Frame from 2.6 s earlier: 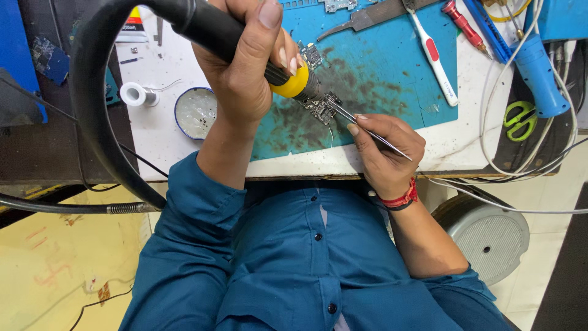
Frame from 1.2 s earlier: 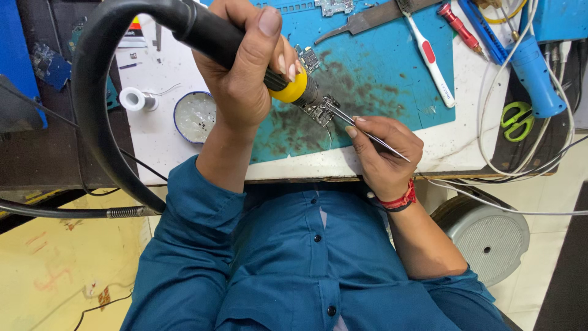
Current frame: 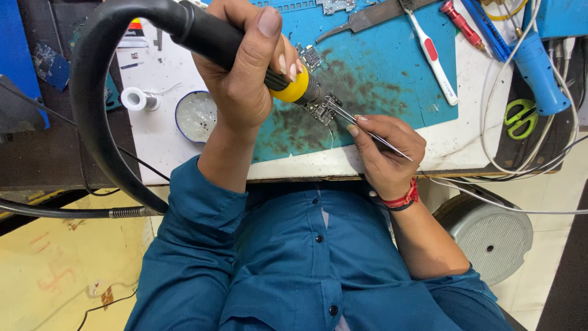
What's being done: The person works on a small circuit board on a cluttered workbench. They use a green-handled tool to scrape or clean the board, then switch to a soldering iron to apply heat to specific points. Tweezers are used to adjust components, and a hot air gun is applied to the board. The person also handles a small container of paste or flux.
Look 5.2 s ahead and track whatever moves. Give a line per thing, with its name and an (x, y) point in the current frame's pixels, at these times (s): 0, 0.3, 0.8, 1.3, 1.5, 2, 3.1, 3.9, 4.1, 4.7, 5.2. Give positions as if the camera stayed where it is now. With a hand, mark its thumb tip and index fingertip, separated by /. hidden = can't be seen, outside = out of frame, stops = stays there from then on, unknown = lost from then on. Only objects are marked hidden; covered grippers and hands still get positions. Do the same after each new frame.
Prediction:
black and yellow hot air gun: (251, 58) (251, 58) (253, 57) (252, 57) (251, 57) (250, 57) outside outside (4, 135) stops
metal tweezers: (369, 131) (370, 130) (370, 130) (368, 129) (369, 129) (373, 127) (401, 112) (398, 113) (397, 114) (405, 115) (356, 153)
round blue tin of flux paste: (198, 117) (198, 117) (198, 117) (198, 117) (198, 117) (198, 117) (198, 117) (198, 117) (198, 117) (207, 116) (300, 137)
left hand: (267, 25)/(264, 41) (268, 23)/(264, 42) (270, 25)/(267, 40) (268, 23)/(265, 39) (269, 22)/(265, 40) (265, 22)/(262, 40) outside (9, 171)/(49, 133) (106, 196)/(110, 155) (237, 133)/(179, 102) (314, 155)/(281, 113)
right hand: (355, 128)/(360, 118) (355, 128)/(361, 118) (355, 127)/(361, 117) (355, 126)/(360, 117) (355, 127)/(360, 117) (359, 124)/(366, 116) (385, 108)/(395, 97) (383, 109)/(393, 98) (381, 112)/(391, 100) (388, 114)/(402, 99) (340, 144)/(349, 142)

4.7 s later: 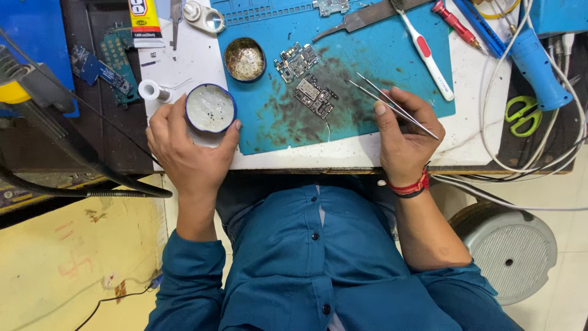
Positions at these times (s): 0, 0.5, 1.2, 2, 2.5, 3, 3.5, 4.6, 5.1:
metal tweezers: (395, 108) (346, 142) (341, 138) (341, 135) (344, 133) (342, 134) (344, 131) (341, 130) (334, 132)
round blue tin of flux paste: (210, 109) (293, 127) stops
left hand: (238, 126)/(186, 96) (309, 146)/(276, 105) stops
right hand: (379, 107)/(392, 93) (332, 135)/(339, 131) (328, 137)/(331, 127) (326, 135)/(330, 126) (328, 135)/(334, 125) (326, 135)/(331, 125) (328, 133)/(334, 122) (326, 132)/(330, 121) (322, 137)/(323, 122)

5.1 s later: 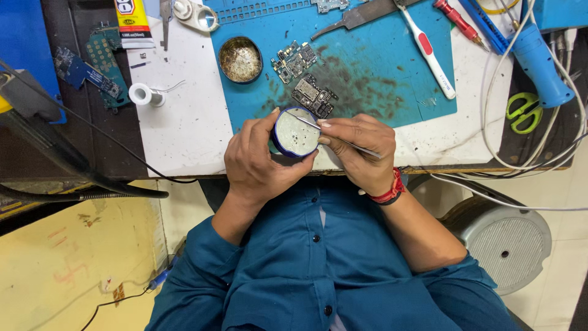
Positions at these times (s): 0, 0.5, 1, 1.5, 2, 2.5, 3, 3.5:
metal tweezers: (334, 135) (330, 139) (359, 127) (379, 116) (371, 115) (372, 113) (369, 115) (379, 120)
round blue tin of flux paste: (296, 132) (296, 132) (279, 131) (201, 116) stops
left hand: (310, 151)/(276, 112) (311, 149)/(276, 112) (294, 147)/(255, 109) (251, 139)/(202, 111) (321, 139)/(313, 123) (323, 138)/(315, 121) (322, 138)/(314, 116) (322, 138)/(314, 115)
right hand: (322, 140)/(323, 126) (320, 148)/(321, 133) (351, 130)/(354, 118) (364, 117)/(369, 107) (356, 115)/(361, 105) (359, 114)/(363, 104) (354, 115)/(358, 104) (363, 116)/(367, 113)

